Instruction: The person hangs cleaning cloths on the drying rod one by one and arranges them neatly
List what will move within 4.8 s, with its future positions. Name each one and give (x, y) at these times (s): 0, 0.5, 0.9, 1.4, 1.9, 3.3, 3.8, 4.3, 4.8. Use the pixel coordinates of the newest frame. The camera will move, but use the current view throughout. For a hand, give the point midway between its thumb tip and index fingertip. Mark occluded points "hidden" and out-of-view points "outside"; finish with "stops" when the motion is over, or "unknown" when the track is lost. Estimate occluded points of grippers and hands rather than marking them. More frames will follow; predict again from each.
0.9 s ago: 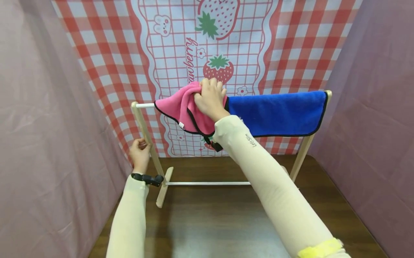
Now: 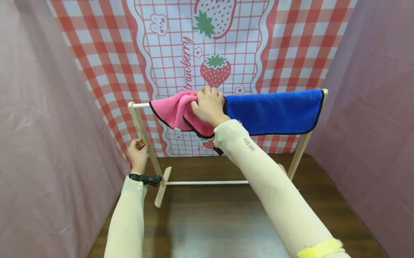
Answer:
pink cloth with black trim: (186, 112) (185, 114) (184, 115) (184, 115) (185, 116) (187, 119) (187, 120) (181, 122) (178, 119)
left hand: (151, 141) (150, 142) (152, 134) (158, 119) (159, 121) (157, 121) (154, 121) (142, 117) (136, 113)
right hand: (200, 100) (198, 104) (197, 105) (197, 106) (198, 107) (235, 109) (233, 114) (230, 110) (229, 104)

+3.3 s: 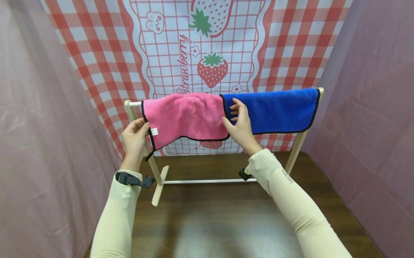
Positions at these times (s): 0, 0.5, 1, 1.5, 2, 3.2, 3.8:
pink cloth with black trim: (184, 118) (184, 119) (178, 121) (175, 118) (173, 118) (175, 120) hidden
left hand: (153, 120) (151, 120) (139, 116) (132, 112) (129, 107) (134, 112) unknown
right hand: (232, 108) (230, 113) (227, 108) (226, 103) (225, 107) (224, 112) unknown

